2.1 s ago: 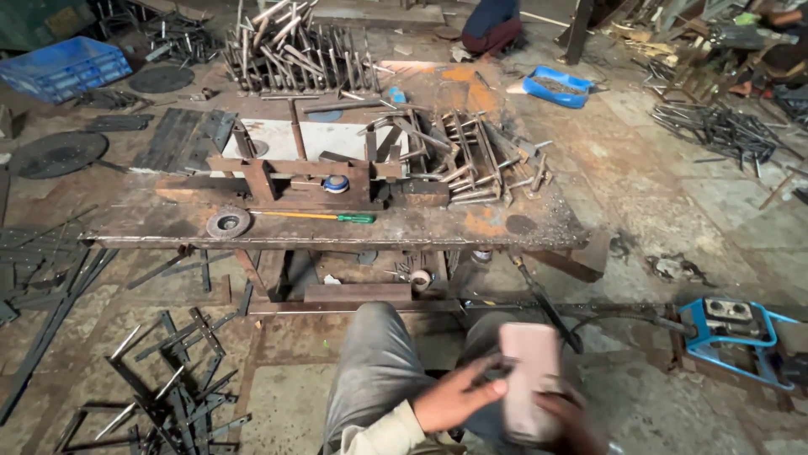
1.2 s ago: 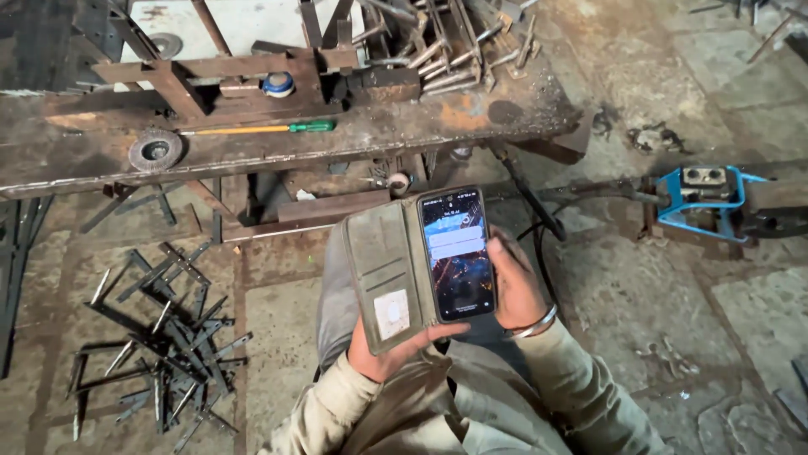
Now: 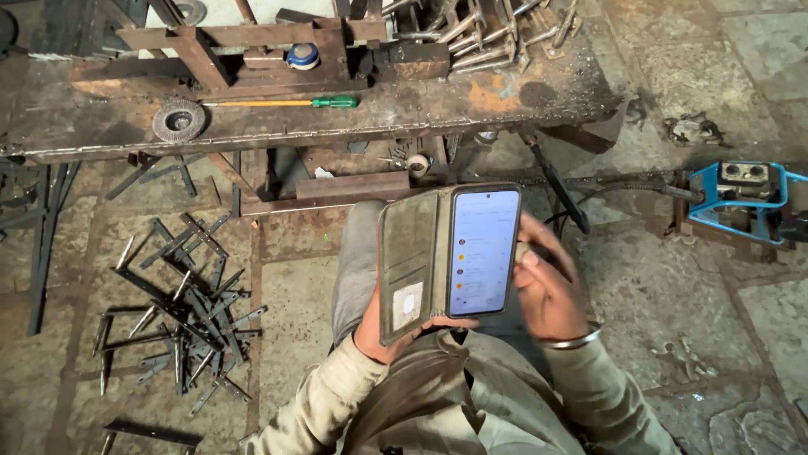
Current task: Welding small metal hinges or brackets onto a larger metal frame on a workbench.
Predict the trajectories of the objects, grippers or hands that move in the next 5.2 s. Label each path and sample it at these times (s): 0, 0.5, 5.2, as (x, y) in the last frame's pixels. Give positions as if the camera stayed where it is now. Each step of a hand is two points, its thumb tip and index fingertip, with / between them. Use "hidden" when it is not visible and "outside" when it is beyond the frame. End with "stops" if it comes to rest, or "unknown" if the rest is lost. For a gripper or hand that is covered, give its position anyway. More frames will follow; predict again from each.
left hand: (391, 255)/(450, 243) (383, 262)/(450, 252) (606, 383)/(585, 358)
right hand: (539, 251)/(508, 226) (534, 246)/(528, 217) (604, 364)/(606, 357)

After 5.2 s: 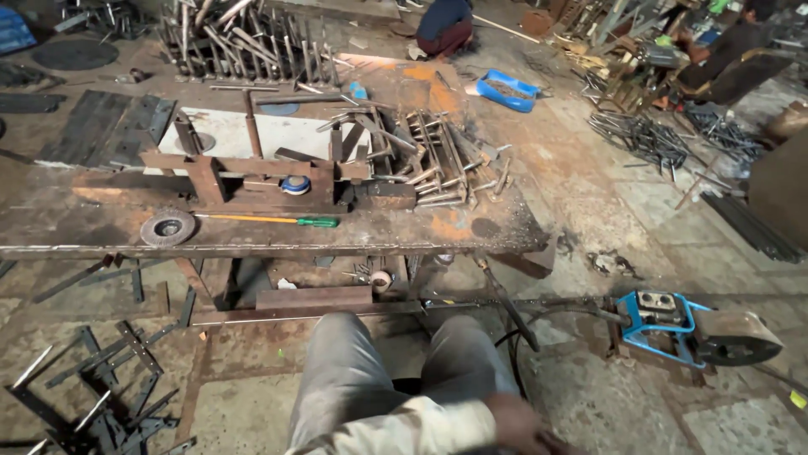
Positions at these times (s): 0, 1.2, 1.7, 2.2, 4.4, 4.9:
flat metal bracket with two pins: hidden hidden (373, 163) (379, 163) (402, 150) (392, 136)
left hand: (547, 452)/(527, 432) (423, 200)/(412, 200) (364, 158)/(369, 167) (340, 128)/(352, 130) (414, 144)/(415, 140) (350, 106)/(371, 113)
right hand: (547, 443)/(549, 436) (451, 374)/(447, 379) (454, 375)/(448, 372) (452, 380)/(445, 382) unknown

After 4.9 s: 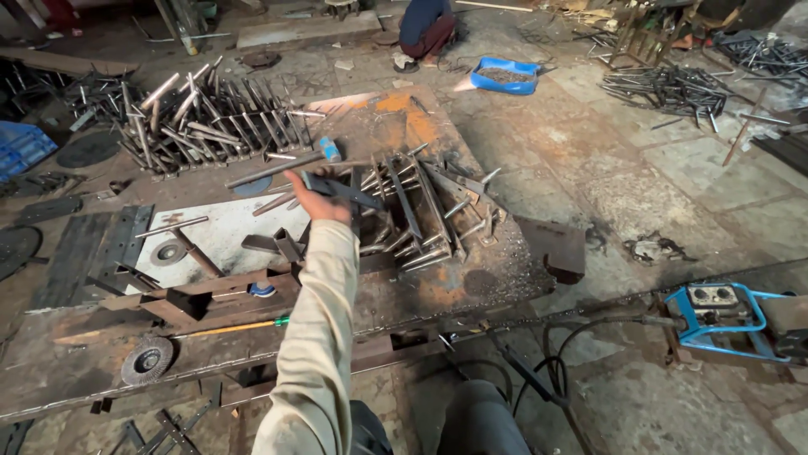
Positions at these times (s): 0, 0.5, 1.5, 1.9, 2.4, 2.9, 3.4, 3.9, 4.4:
flat metal bracket with two pins: (343, 192) (382, 215) (387, 335) (386, 344) (393, 318) (391, 325) stops
MIG welding torch: (528, 375) (528, 375) (528, 375) (528, 375) (528, 375) (528, 375) (504, 388) (542, 403) (576, 369)
left hand: (283, 176)/(311, 173) (327, 183)/(349, 195) (352, 312)/(355, 313) (364, 332)/(359, 332) (349, 323)/(336, 323) (333, 334)/(317, 325) (415, 432)/(413, 417) (427, 425)/(451, 397) (430, 439)/(445, 413)

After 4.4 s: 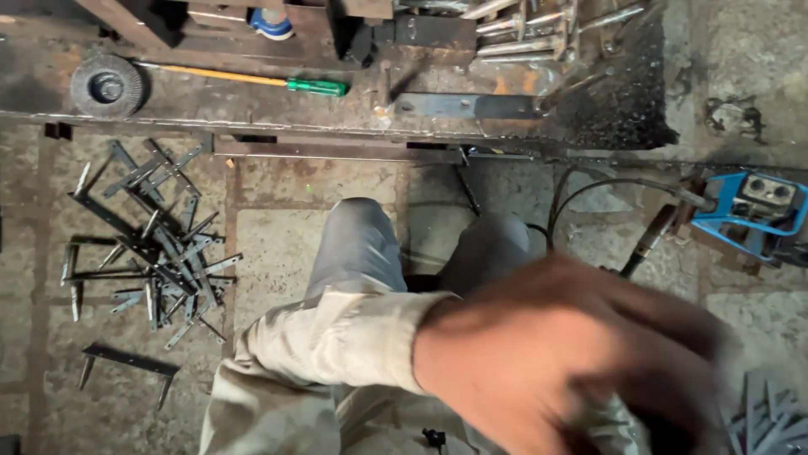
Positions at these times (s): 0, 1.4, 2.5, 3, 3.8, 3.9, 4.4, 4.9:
MIG welding torch: (644, 248) (546, 214) (544, 207) (547, 211) (544, 204) (544, 204) (548, 206) (546, 196)
left hand: outside/(630, 399) (538, 207)/(496, 179) (535, 206)/(499, 184) (539, 208)/(501, 187) (538, 204)/(505, 188) stops
right hand: (547, 256)/(546, 240) (541, 229)/(551, 227) (539, 225)/(544, 228) (543, 230)/(547, 239) (541, 224)/(546, 225) stops

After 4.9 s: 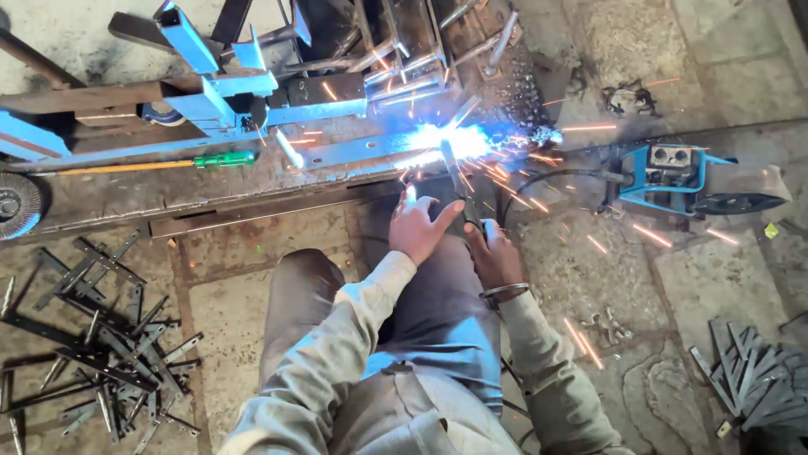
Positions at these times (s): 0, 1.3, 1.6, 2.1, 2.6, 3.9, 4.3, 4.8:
MIG welding torch: (465, 202) (461, 206) (460, 203) (460, 204) (487, 205) (357, 228) (347, 232) (344, 231)
left hand: (460, 209)/(433, 205) (458, 209)/(433, 210) (456, 210)/(430, 207) (455, 207)/(430, 205) (450, 213)/(426, 209) (345, 243)/(358, 238) (339, 248)/(361, 251) (335, 248)/(358, 247)
right hand: (467, 225)/(475, 229) (465, 226)/(474, 229) (465, 225)/(471, 230) (463, 224)/(470, 225) (490, 227)/(488, 223) (367, 252)/(367, 248) (355, 256)/(365, 251) (357, 256)/(368, 245)

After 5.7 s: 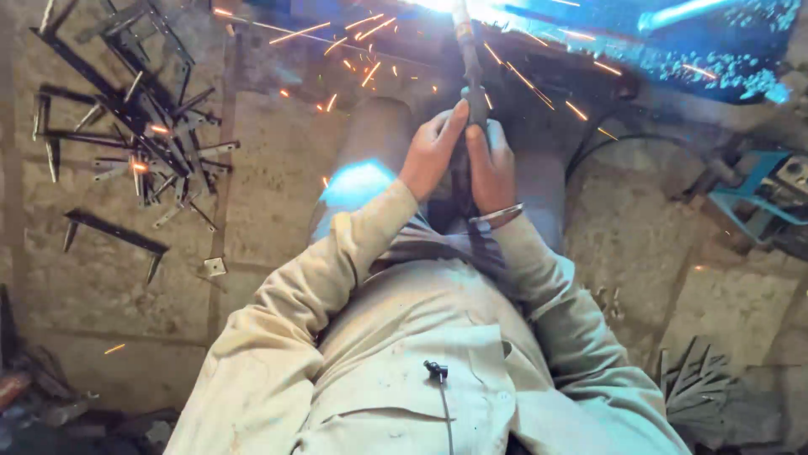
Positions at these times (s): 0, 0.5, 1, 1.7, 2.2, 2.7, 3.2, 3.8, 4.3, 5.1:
MIG welding torch: (476, 99) (466, 99) (464, 102) (464, 108) (461, 105) (462, 105) (534, 122) (712, 217) (577, 290) (525, 271)
left hand: (460, 111)/(473, 122) (452, 112)/(466, 122) (450, 114)/(465, 126) (452, 119)/(463, 130) (449, 119)/(462, 125) (449, 118)/(462, 124) (449, 126)/(456, 129) (433, 134)/(439, 137) (485, 20)/(471, 8) outside
right hand: (473, 128)/(466, 128) (464, 129)/(468, 125) (465, 131)/(460, 135) (465, 137)/(465, 135) (463, 135)/(462, 134) (462, 135)/(458, 136) (523, 157)/(504, 152) (677, 232)/(715, 213) (556, 291)/(550, 295) (514, 273)/(517, 283)

